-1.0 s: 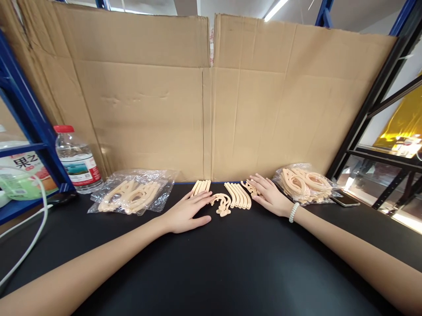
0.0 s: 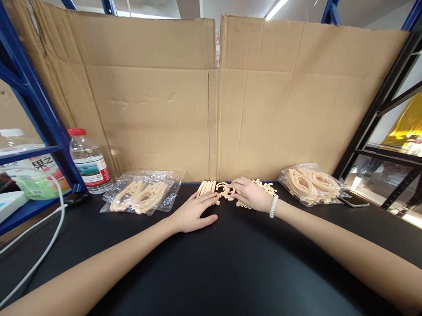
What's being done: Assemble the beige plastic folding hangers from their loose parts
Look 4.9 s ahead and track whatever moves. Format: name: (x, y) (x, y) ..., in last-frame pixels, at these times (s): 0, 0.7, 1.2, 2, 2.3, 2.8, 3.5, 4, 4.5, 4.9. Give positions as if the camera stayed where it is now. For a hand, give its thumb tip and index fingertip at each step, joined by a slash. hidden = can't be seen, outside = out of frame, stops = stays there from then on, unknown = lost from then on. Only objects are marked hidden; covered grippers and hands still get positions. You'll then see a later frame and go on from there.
beige plastic hanger arm: (200, 189) (200, 189) (200, 189) (200, 189) (201, 191) (197, 193) (191, 194) (188, 193) (206, 208) (212, 211)
beige plastic hanger hook: hidden hidden hidden hidden hidden hidden (221, 186) (231, 175) (238, 202) (243, 202)
left hand: (217, 217)/(222, 200) (216, 215)/(220, 197) (204, 203)/(208, 191) (200, 206)/(205, 191) (201, 206)/(203, 191) (199, 206)/(196, 208) (185, 207)/(191, 201) (188, 203)/(190, 194) (220, 215)/(213, 212) (224, 220)/(217, 216)
right hand: (231, 195)/(226, 189) (238, 209)/(237, 201) (238, 208)/(236, 202) (237, 218)/(231, 221) (237, 218)/(231, 222) (236, 213)/(230, 211) (226, 192)/(223, 195) (237, 177)/(233, 175) (240, 203)/(237, 205) (236, 210)/(237, 209)

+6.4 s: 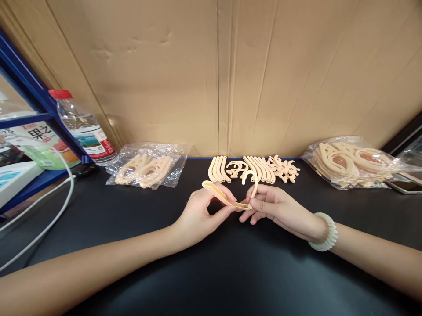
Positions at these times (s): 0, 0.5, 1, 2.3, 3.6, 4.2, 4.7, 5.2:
beige plastic hanger arm: (224, 198) (223, 202) (224, 204) (222, 192) (219, 187) stops
beige plastic hanger hook: (255, 183) (258, 184) (257, 185) (260, 185) (243, 179) (240, 178) (242, 179) (240, 184)
beige plastic hanger arm: (251, 166) (251, 166) (251, 166) (251, 166) (253, 167) (246, 163) (253, 163) (269, 174)
left hand: (236, 205)/(235, 205) (235, 207)/(237, 207) (237, 209)/(239, 210) (236, 201)/(231, 199) (242, 202)/(235, 201) (240, 201)/(229, 198) (242, 203)/(233, 200) (244, 207)/(233, 201)
right hand: (246, 200)/(250, 204) (249, 204)/(249, 206) (249, 204)/(251, 206) (248, 203)/(248, 207) (254, 177)/(251, 179) (260, 182)/(254, 174) (263, 179)/(265, 174) (253, 196)/(252, 192)

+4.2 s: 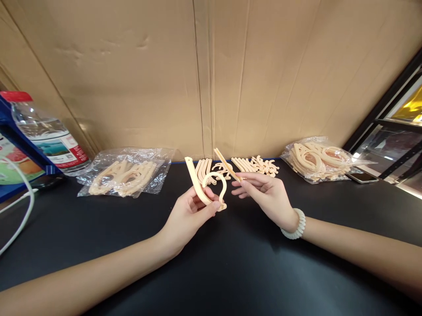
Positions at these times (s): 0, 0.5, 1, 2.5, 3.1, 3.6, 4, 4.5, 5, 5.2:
beige plastic hanger arm: (199, 189) (201, 189) (201, 190) (203, 193) (194, 190) (208, 210) (211, 209) (207, 204) (205, 205) (204, 201)
beige plastic hanger hook: (222, 180) (224, 181) (223, 186) (224, 186) (221, 178) (231, 193) (231, 187) (232, 185) stops
beige plastic hanger arm: (228, 166) (235, 165) (248, 175) (232, 186) (247, 202) (256, 205) (256, 206) (255, 207) (254, 205) (253, 203)
left hand: (223, 203)/(213, 200) (224, 204)/(216, 202) (226, 208)/(217, 203) (226, 211)/(215, 209) (209, 192)/(201, 191) (205, 202)/(208, 197) (208, 209)/(212, 213) (200, 206)/(206, 195) (190, 203)/(198, 190) (192, 200)/(197, 192)
right hand: (240, 183)/(235, 176) (244, 179)/(246, 175) (234, 196)/(234, 193) (223, 215)/(228, 212) (259, 195)/(261, 192) (263, 201)/(259, 194) (264, 207)/(270, 205) (261, 210)/(267, 207) (264, 208)/(263, 204) (261, 203)/(263, 203)

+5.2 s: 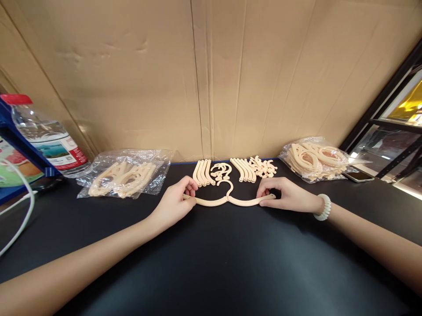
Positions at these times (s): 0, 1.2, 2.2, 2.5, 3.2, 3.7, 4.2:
beige plastic hanger arm: (251, 203) (251, 198) (252, 200) (265, 191) stops
beige plastic hanger arm: (195, 172) (195, 172) (195, 172) (195, 172) (191, 178) (194, 166) (206, 190)
beige plastic hanger hook: hidden hidden hidden (222, 165) (216, 167) (226, 157) (233, 178)
left hand: (191, 201)/(196, 193) (185, 184)/(182, 181) (186, 186)/(184, 182) (189, 182)/(192, 179) (189, 183)/(197, 188) (193, 176)/(201, 180) (212, 197)/(207, 199)
right hand: (259, 203)/(262, 203) (263, 195)/(262, 195) (265, 195)/(259, 190) (256, 183)/(250, 180) (218, 181)/(216, 182) (237, 154)/(232, 155) (246, 185)/(249, 187)

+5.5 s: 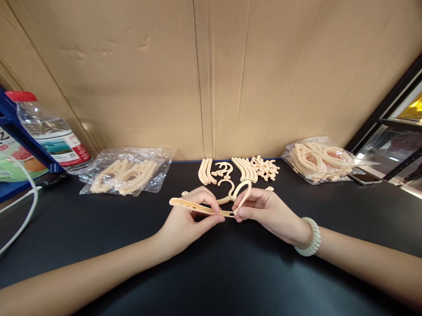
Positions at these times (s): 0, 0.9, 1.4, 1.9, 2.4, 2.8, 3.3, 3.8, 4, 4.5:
beige plastic hanger arm: (201, 208) (199, 223) (205, 212) (204, 205) (200, 203) (198, 201) (198, 203) (197, 204) (192, 207) (183, 204)
beige plastic hanger hook: (248, 185) (247, 186) (247, 189) (246, 188) (240, 184) (217, 189) (220, 189) (224, 187) (223, 186) (223, 182)
beige plastic hanger arm: (241, 169) (241, 169) (241, 169) (241, 169) (241, 169) (241, 169) (241, 169) (242, 170) (246, 163) (233, 179)
left hand: (225, 214)/(218, 217) (225, 219)/(222, 224) (228, 220)/(222, 222) (226, 213)/(216, 214) (226, 209)/(214, 210) (226, 207)/(219, 208) (225, 210)/(226, 210) (224, 213)/(233, 202) (224, 213)/(230, 198) (224, 209)/(217, 203)
right hand: (237, 213)/(238, 209) (234, 217)/(236, 215) (232, 217)/(238, 217) (235, 207)/(232, 214) (239, 203)/(231, 189) (254, 178)/(245, 181) (249, 181)/(234, 176) (247, 178)/(241, 184) (256, 166)/(246, 166) (251, 181)/(247, 178)

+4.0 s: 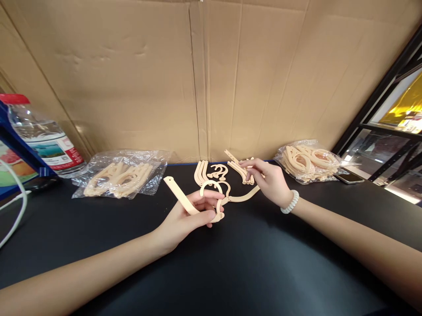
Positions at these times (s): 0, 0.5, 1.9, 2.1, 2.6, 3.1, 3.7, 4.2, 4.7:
beige plastic hanger arm: (189, 206) (180, 205) (192, 201) (192, 200) (190, 199) (189, 198) (190, 197) (202, 195) (209, 210)
beige plastic hanger hook: (218, 186) (218, 183) (217, 207) (216, 207) (214, 208) (219, 198) (220, 185) (234, 170) (241, 178)
beige plastic hanger arm: (239, 164) (226, 176) (237, 192) (237, 193) (239, 197) (230, 200) (241, 188) (258, 186) (253, 192)
left hand: (219, 212)/(225, 198) (219, 209)/(212, 203) (223, 221)/(220, 221) (222, 222)/(219, 221) (223, 224)/(220, 221) (222, 216)/(218, 214) (219, 201)/(218, 207) (205, 190)/(194, 180) (205, 214)/(206, 214)
right hand: (249, 167)/(240, 168) (244, 181)/(241, 179) (226, 217)/(221, 212) (226, 217)/(221, 211) (223, 219)/(221, 218) (223, 221)/(219, 218) (226, 209)/(225, 203) (262, 184)/(263, 179) (262, 201)/(263, 199)

